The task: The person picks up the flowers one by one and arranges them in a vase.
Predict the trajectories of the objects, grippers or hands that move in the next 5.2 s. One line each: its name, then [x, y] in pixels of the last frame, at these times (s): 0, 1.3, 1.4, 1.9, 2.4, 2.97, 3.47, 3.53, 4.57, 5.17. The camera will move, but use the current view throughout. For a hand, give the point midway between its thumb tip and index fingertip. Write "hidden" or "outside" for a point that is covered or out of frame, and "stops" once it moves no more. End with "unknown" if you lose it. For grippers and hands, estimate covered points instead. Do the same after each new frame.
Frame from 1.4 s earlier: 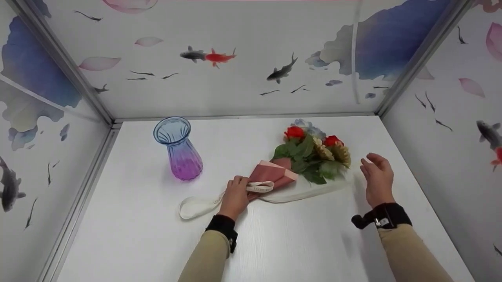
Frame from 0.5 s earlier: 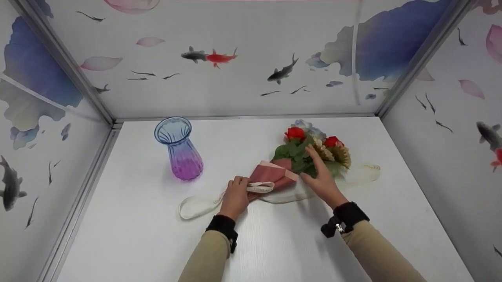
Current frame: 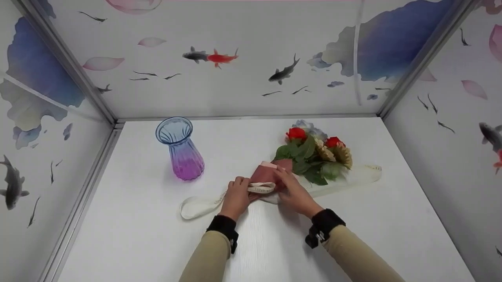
cream ribbon: [217, 203] [229, 192] [225, 196] [213, 201] [219, 197] [211, 195] [203, 203] [203, 203] [204, 197] [204, 197]
pink wrapping paper: [265, 179] [263, 183] [263, 183] [263, 183] [263, 183] [263, 183] [265, 185] [265, 185] [263, 191] [259, 191]
red rose with leafy stem: [289, 150] [289, 150] [289, 150] [289, 150] [289, 150] [289, 150] [288, 152] [288, 151] [282, 156] [281, 156]
left hand: [255, 187] [228, 190] [222, 191] [197, 197] [215, 198] [236, 202] [234, 197] [234, 197] [254, 186] [237, 185]
right hand: [281, 182] [279, 189] [278, 188] [278, 188] [278, 187] [282, 185] [285, 182] [285, 182] [282, 174] [288, 174]

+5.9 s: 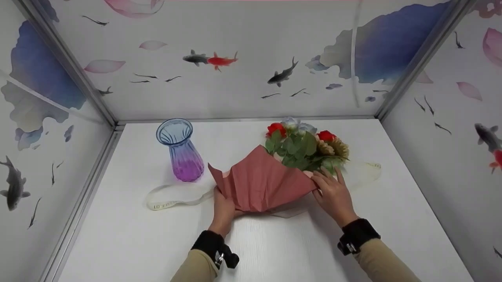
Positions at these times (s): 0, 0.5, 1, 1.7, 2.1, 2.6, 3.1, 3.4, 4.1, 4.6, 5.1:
pink wrapping paper: [262, 183] [265, 184] [265, 184] [265, 185] [261, 179] [260, 184] [261, 189] [263, 193] [260, 196] [259, 195] [263, 194]
left hand: [234, 186] [233, 188] [235, 186] [237, 184] [233, 179] [227, 178] [230, 163] [242, 166] [233, 174] [234, 179] [230, 189]
right hand: [315, 183] [322, 201] [321, 208] [303, 196] [292, 206] [284, 222] [268, 224] [262, 223] [277, 216] [287, 214] [294, 211]

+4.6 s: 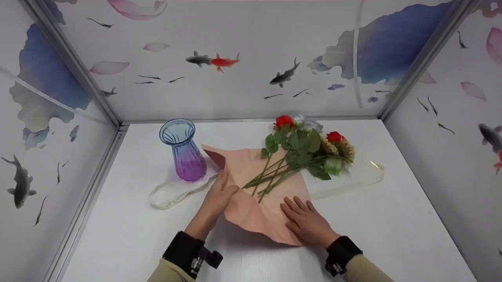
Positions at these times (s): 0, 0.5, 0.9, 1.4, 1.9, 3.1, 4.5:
pink wrapping paper: [260, 195] [264, 194] [265, 194] [266, 195] [266, 196] [273, 198] [274, 199]
left hand: [236, 179] [231, 189] [229, 201] [232, 210] [240, 216] [249, 222] [187, 159]

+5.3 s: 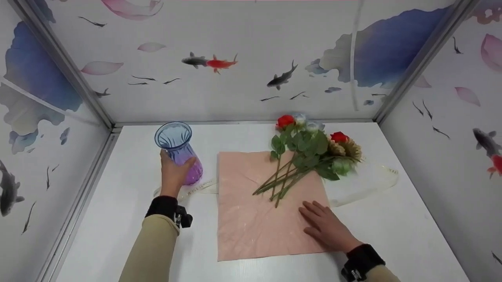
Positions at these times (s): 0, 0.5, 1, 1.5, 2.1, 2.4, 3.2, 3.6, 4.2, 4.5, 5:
blue and purple glass vase: [180, 154] [183, 157] [191, 163] [194, 167] [197, 171] stops
left hand: [183, 153] [187, 157] [194, 163] [198, 167] [201, 172] stops
right hand: [305, 219] [306, 218] [305, 218] [305, 218] [306, 218] [306, 216] [301, 182] [293, 173] [286, 172] [286, 172] [282, 174]

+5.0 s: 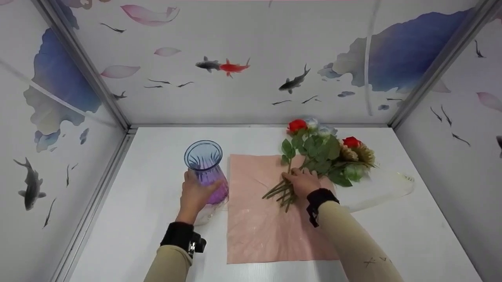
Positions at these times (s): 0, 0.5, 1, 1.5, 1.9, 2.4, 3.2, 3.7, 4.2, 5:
pink wrapping paper: [282, 208] [282, 210] [284, 212] [287, 219] [287, 220] [287, 218] [283, 214] [279, 217] stops
red rose with leafy stem: [290, 154] [291, 155] [292, 157] [293, 158] [293, 159] [292, 157] [319, 141] [328, 153] [332, 152] [348, 151]
bunch of mixed flowers: [329, 161] [330, 161] [330, 161] [331, 162] [331, 162] [330, 161] [335, 172] stops
right hand: [293, 178] [293, 178] [292, 180] [298, 177] [299, 178] [297, 177] [305, 157] [305, 161] [313, 153] [317, 147]

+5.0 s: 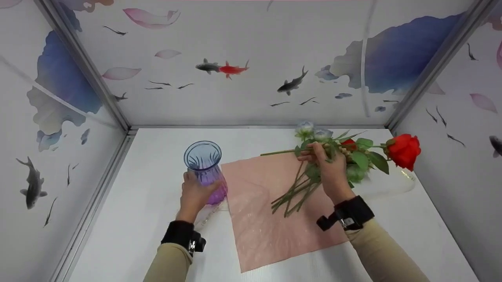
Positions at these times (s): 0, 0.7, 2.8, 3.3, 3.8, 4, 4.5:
red rose with leafy stem: [345, 150] [330, 134] [235, 128] [216, 144] stops
right hand: [315, 146] [299, 138] [222, 151] [218, 150] [222, 146] [229, 146] [260, 153]

